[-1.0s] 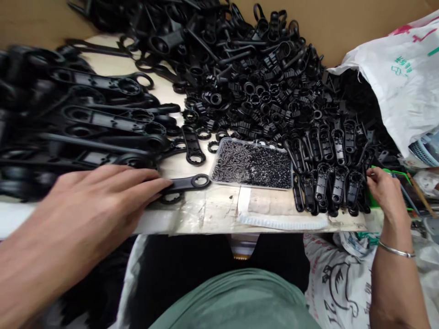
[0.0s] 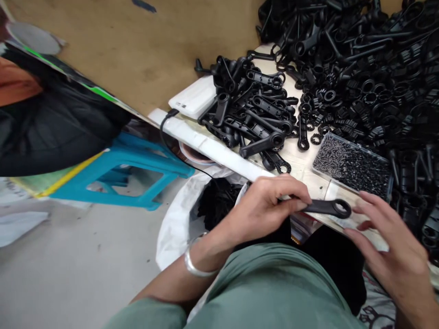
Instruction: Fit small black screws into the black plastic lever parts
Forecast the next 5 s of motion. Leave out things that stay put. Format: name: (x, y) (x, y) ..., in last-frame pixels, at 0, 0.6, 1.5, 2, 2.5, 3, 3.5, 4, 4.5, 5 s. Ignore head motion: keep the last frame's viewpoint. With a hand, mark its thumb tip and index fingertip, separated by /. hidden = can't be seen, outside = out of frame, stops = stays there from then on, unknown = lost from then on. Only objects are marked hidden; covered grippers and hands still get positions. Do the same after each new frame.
small black screw: hidden hidden hidden hidden hidden (360, 190) (360, 191) (356, 193) (356, 197) (345, 207)
left hand: (303, 198)/(307, 208) (311, 209)/(314, 210) (332, 163)/(328, 175) (335, 165)/(329, 172) (335, 158)/(333, 165) (359, 180)/(355, 173) (371, 198)/(357, 183) (358, 197)/(355, 191) (349, 198)/(362, 199) (314, 197)/(319, 197)

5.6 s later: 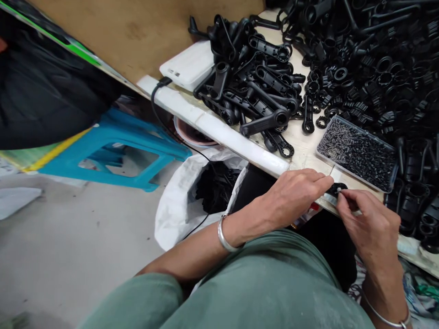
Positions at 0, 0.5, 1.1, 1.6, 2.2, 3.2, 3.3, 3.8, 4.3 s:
black plastic lever with ring end: (333, 189) (334, 186) (332, 184) (332, 184) (334, 177) (322, 163) (322, 165) (344, 179) (324, 178)
left hand: (318, 189)/(323, 190) (321, 191)/(323, 194) (321, 188)/(323, 192) (323, 187)/(323, 192) (321, 193)/(322, 194) (300, 173)/(316, 168) (299, 172)/(316, 168) (337, 188)/(343, 187) (347, 191)/(350, 194)
right hand: (342, 197)/(338, 195) (327, 197)/(323, 201) (343, 194)/(340, 190) (343, 191)/(339, 193) (354, 196)/(350, 195) (330, 178)/(320, 178) (332, 179)/(322, 179) (359, 194)/(351, 195) (350, 194)/(343, 189)

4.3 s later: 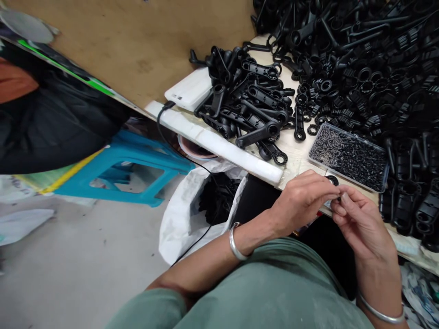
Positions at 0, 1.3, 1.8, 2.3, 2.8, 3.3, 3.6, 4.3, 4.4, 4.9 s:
black plastic lever with ring end: (329, 180) (329, 180) (329, 180) (329, 180) (323, 182) (326, 188) (327, 187) (324, 187) stops
left hand: (336, 193)/(340, 195) (339, 194)/(337, 194) (344, 198)/(339, 198) (335, 204)/(337, 201) (315, 186)/(320, 177) (314, 192)/(321, 188) (316, 192)/(321, 190) (315, 197)/(316, 199) (316, 197)/(316, 199) (315, 195)/(321, 195)
right hand: (339, 195)/(335, 191) (340, 195)/(350, 192) (340, 196)/(344, 193) (334, 204)/(331, 204) (343, 197)/(339, 202) (335, 194)/(330, 194) (329, 194)/(330, 200) (334, 190)/(336, 200) (333, 190)/(337, 201) (341, 192)/(343, 205)

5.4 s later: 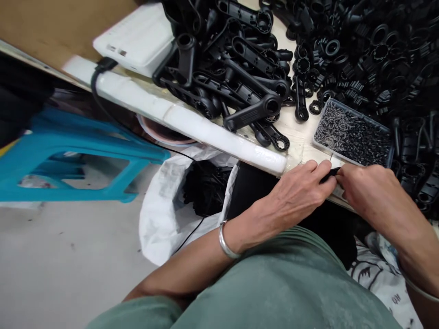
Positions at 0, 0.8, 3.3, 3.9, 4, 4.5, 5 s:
black plastic lever with ring end: (330, 175) (350, 185) hidden hidden hidden hidden hidden
black plastic lever with ring end: (300, 99) (300, 99) (341, 130) (340, 175) (335, 172) stops
left hand: (323, 186)/(325, 186) (330, 195)/(350, 190) (347, 152)/(331, 163) (326, 177)/(330, 173) (325, 176)/(325, 174) (327, 180)/(332, 170) (337, 133)/(332, 145)
right hand: (349, 179)/(343, 187) (373, 191)/(367, 176) (388, 199)/(390, 168) (361, 175)/(347, 165) (369, 173)/(356, 165) (356, 151)/(359, 144) (369, 148)/(361, 148)

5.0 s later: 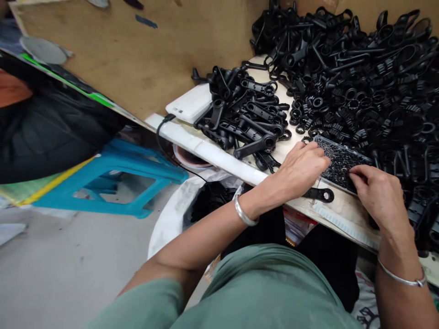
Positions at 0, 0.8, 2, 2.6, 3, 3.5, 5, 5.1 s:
small black screw: hidden (357, 180) (338, 190) (341, 189) (342, 189) (336, 202) hidden hidden
right hand: (353, 174)/(348, 174) (358, 184)/(359, 178) (337, 194)/(346, 190) (340, 194)/(341, 190) (344, 192)/(340, 195) (340, 204)/(337, 210) (329, 201)/(328, 210) (328, 201)/(329, 211)

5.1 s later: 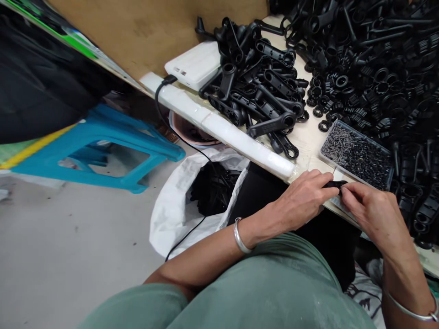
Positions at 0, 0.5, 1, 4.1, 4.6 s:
black plastic lever with ring end: (332, 185) (334, 187) (344, 188) hidden hidden
black plastic lever with ring end: (285, 144) (285, 144) (285, 144) (315, 147) (331, 183)
left hand: (324, 193)/(334, 195) (323, 186)/(339, 179) (339, 194)/(346, 180) (315, 152)/(324, 159) (333, 153)/(331, 161)
right hand: (345, 191)/(342, 201) (348, 195)/(341, 199) (357, 196)/(364, 179) (419, 195)/(419, 184) (365, 165)/(362, 166)

